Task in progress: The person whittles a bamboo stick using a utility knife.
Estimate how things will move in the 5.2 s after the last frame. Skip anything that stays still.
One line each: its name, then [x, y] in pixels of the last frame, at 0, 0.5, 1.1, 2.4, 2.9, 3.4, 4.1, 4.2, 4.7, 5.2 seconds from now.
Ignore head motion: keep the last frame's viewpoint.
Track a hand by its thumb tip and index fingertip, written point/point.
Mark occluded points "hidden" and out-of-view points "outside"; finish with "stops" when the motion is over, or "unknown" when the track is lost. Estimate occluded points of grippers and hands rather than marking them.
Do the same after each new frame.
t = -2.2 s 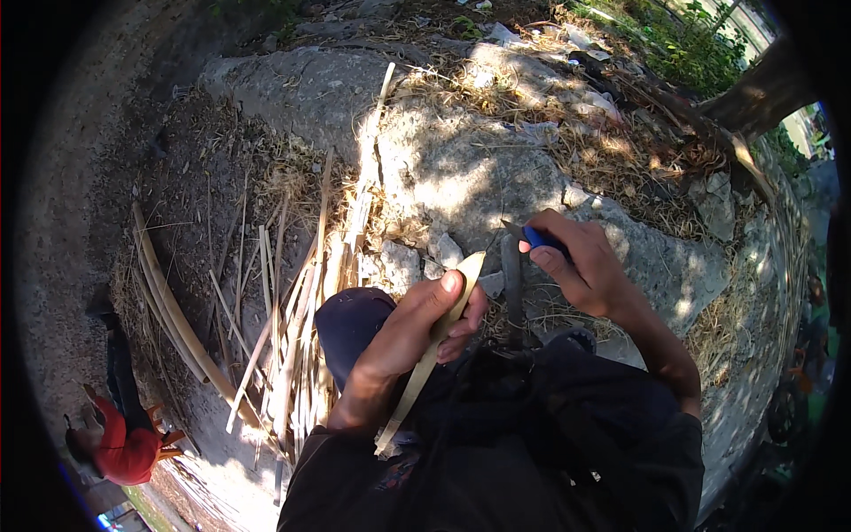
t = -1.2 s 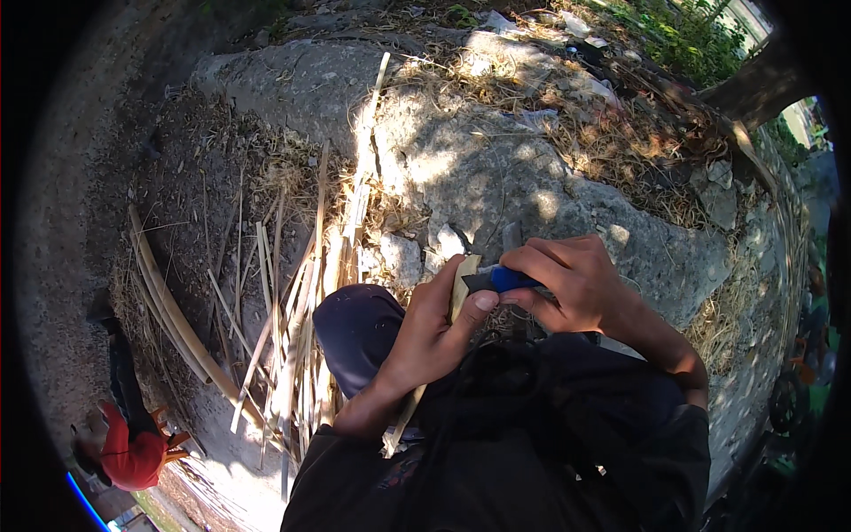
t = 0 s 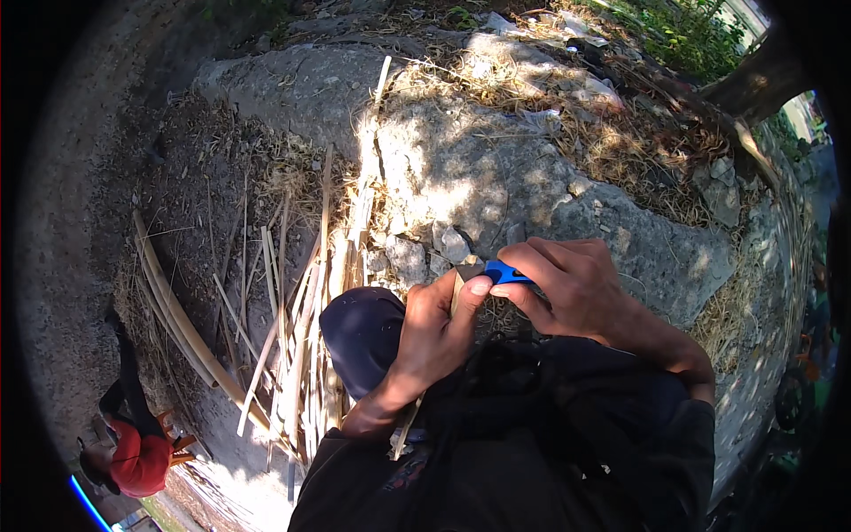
short flat bamboo stick: [456, 293] [461, 292] [457, 298] [472, 297] [497, 331] [455, 270] [451, 282] [452, 282] [456, 270] [475, 273]
blue utility knife: [501, 273] [502, 272] [499, 272] [510, 276] [576, 147] [520, 252] [491, 262] [490, 261] [558, 163] [526, 230]
left hand: [483, 279]/[484, 294] [485, 282]/[487, 285] [483, 277]/[477, 301] [499, 295]/[484, 287] [508, 312]/[495, 297] [452, 272]/[474, 300] [472, 281]/[468, 277] [471, 279]/[467, 273] [457, 276]/[471, 292] [467, 279]/[485, 308]
right hand: [499, 289]/[507, 259] [500, 292]/[510, 263] [501, 291]/[509, 258] [517, 295]/[517, 260] [567, 152]/[582, 151] [510, 276]/[518, 242] [491, 284]/[497, 251] [490, 281]/[497, 250] [560, 176]/[560, 173] [494, 262]/[482, 247]

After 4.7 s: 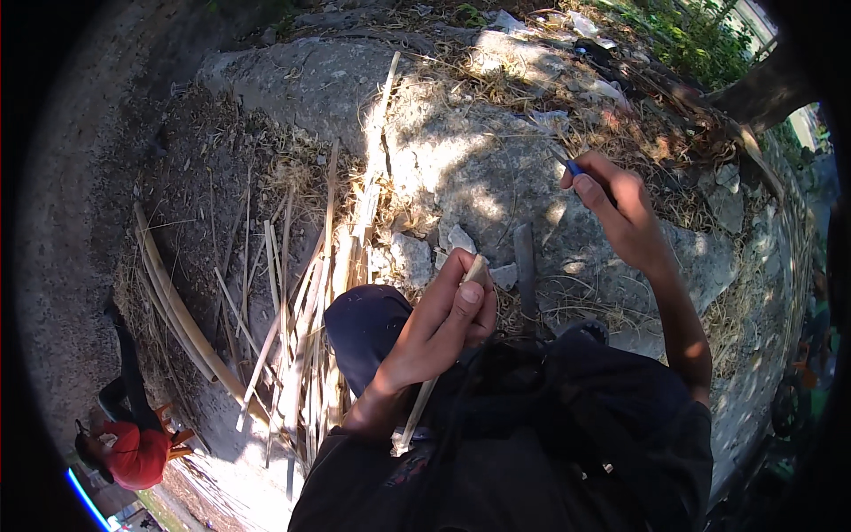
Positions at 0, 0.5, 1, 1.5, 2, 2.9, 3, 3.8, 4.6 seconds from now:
short flat bamboo stick: [472, 273] [491, 276] [478, 299] [474, 290] [466, 303] [465, 300] [490, 342] [465, 316] [469, 296]
blue utility knife: [573, 168] [544, 234] [539, 243] [537, 258] [510, 284] [504, 277] [567, 168] [510, 294] [512, 274]
left hand: [474, 278]/[486, 294] [484, 282]/[500, 311] [511, 303]/[504, 301] [493, 292]/[484, 302] [518, 320]/[500, 299] [517, 320]/[486, 324] [525, 349]/[488, 349] [523, 343]/[468, 339] [525, 333]/[476, 327]
right hand: [576, 181]/[574, 177] [511, 266]/[499, 250] [503, 274]/[502, 265] [529, 276]/[530, 248] [508, 305]/[515, 277] [513, 264]/[527, 238] [559, 186]/[575, 181] [508, 315]/[512, 281] [513, 277]/[526, 250]

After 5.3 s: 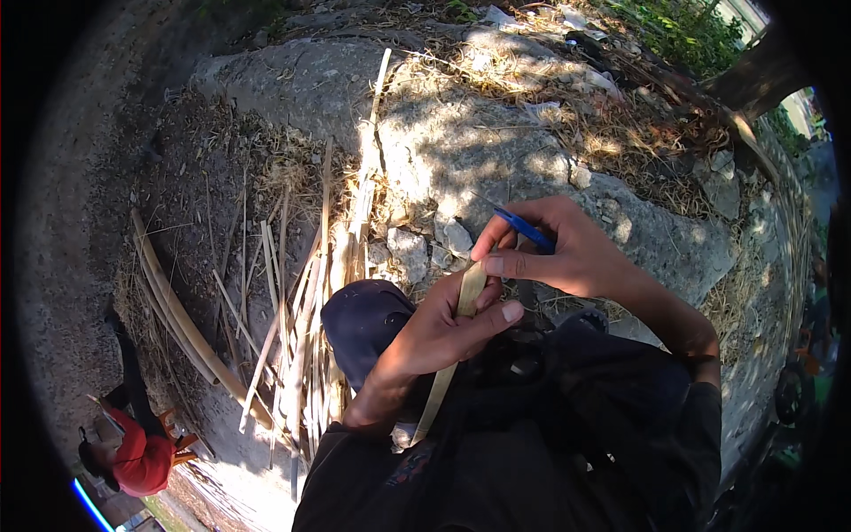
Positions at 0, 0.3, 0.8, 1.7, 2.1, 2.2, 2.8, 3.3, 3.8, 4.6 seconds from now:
short flat bamboo stick: [468, 295] [492, 262] [485, 267] [499, 272] [487, 272] [491, 269] [493, 275] [487, 278] [497, 274] [498, 289]
blue utility knife: [524, 229] [566, 174] [539, 238] [586, 169] [534, 240] [539, 226] [550, 248] [543, 244] [585, 203] [555, 257]
left hand: [518, 313]/[476, 310] [489, 280]/[500, 305] [481, 278]/[483, 318] [492, 290]/[494, 331] [487, 284]/[492, 320] [491, 288]/[495, 318] [489, 289]/[492, 325] [499, 295]/[488, 292] [494, 291]/[495, 317] [500, 306]/[497, 314]
right hand: [488, 265]/[485, 252] [525, 205]/[515, 202] [526, 264]/[545, 225] [571, 184]/[580, 165] [527, 266]/[549, 232] [534, 246]/[555, 215] [539, 270]/[556, 238] [529, 266]/[556, 235] [574, 216]/[580, 197] [548, 284]/[565, 256]

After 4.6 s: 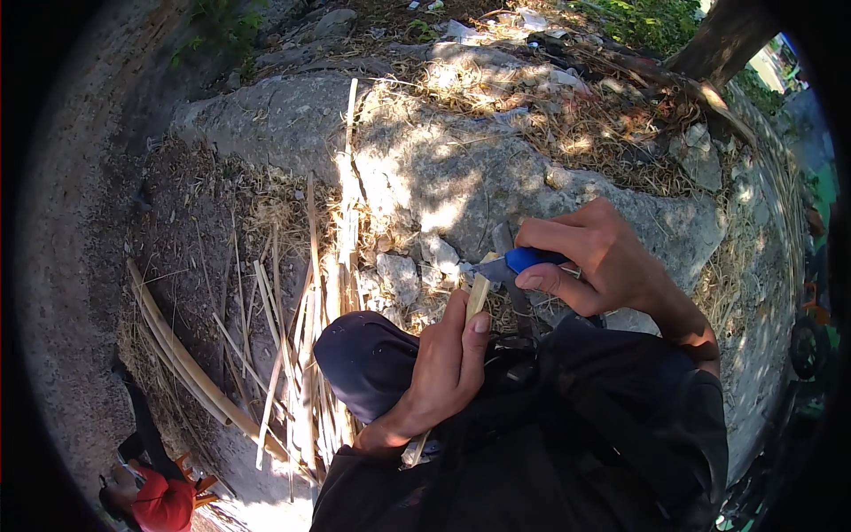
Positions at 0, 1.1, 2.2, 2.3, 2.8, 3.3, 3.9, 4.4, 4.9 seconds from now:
short flat bamboo stick: [476, 298] [470, 278] [467, 292] [466, 293] [466, 285] [468, 279] [462, 277] [459, 286] [457, 278]
blue utility knife: [524, 259] [514, 234] [516, 249] [515, 250] [513, 236] [524, 186] [514, 244] [493, 258] [558, 161]
left hand: [479, 314]/[480, 322] [477, 297]/[467, 299] [480, 305]/[462, 300] [481, 306]/[461, 300] [475, 298]/[457, 301] [484, 301]/[466, 307] [465, 297]/[479, 287] [466, 302]/[463, 286] [469, 307]/[472, 299]
right hand: [520, 286]/[535, 256] [510, 257]/[527, 236] [510, 275]/[519, 246] [508, 274]/[521, 248] [505, 262]/[516, 233] [529, 183]/[546, 172] [503, 263]/[515, 232] [485, 286]/[504, 251] [548, 174]/[560, 172]

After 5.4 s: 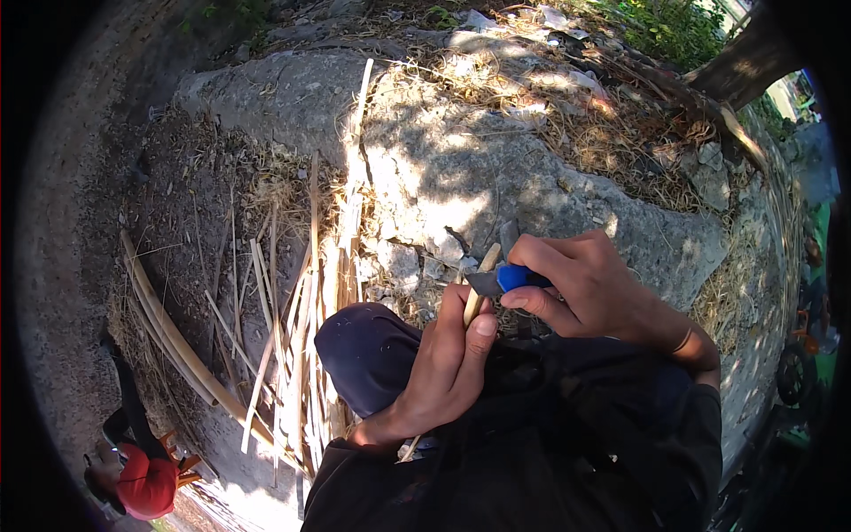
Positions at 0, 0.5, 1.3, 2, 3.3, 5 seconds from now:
short flat bamboo stick: [473, 303] [473, 282] [475, 292] [474, 272] [458, 273] [473, 287]
blue utility knife: [513, 277] [516, 256] [520, 265] [516, 241] [565, 213] [529, 261]
left hand: [489, 312]/[487, 309] [481, 303]/[472, 293] [482, 306]/[484, 302] [483, 289]/[475, 293] [458, 287]/[470, 315] [461, 294]/[470, 339]
right hand: [503, 306]/[516, 269] [506, 275]/[522, 253] [512, 291]/[531, 261] [511, 258]/[519, 243] [558, 227]/[561, 219] [525, 287]/[529, 252]

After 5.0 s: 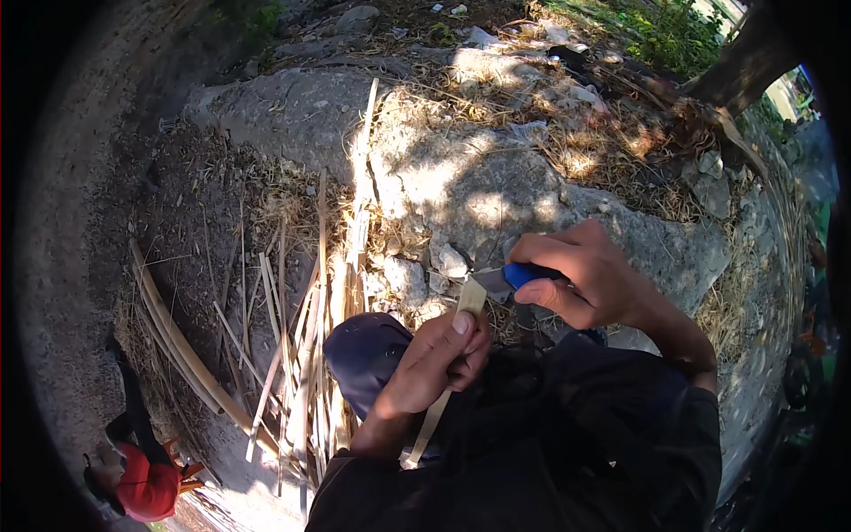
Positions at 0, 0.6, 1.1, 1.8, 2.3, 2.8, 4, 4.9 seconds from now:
short flat bamboo stick: [469, 301] [468, 306] [471, 325] [476, 318] [502, 339] [477, 317] [463, 298] [469, 320]
blue utility knife: [521, 275] [517, 278] [514, 290] [518, 291] [561, 178] [524, 291] [561, 197] [505, 298]
left hand: [458, 307]/[468, 349] [465, 316]/[479, 352] [492, 326]/[494, 312] [486, 322]/[499, 326] [497, 344]/[503, 338] [467, 318]/[483, 354] [475, 312]/[473, 306] [487, 322]/[474, 316]
right hand: [517, 299]/[522, 267] [511, 309]/[518, 273] [509, 317]/[520, 280] [510, 319]/[521, 284] [547, 202]/[559, 201] [517, 319]/[524, 287] [561, 208]/[563, 212] [499, 325]/[511, 294]

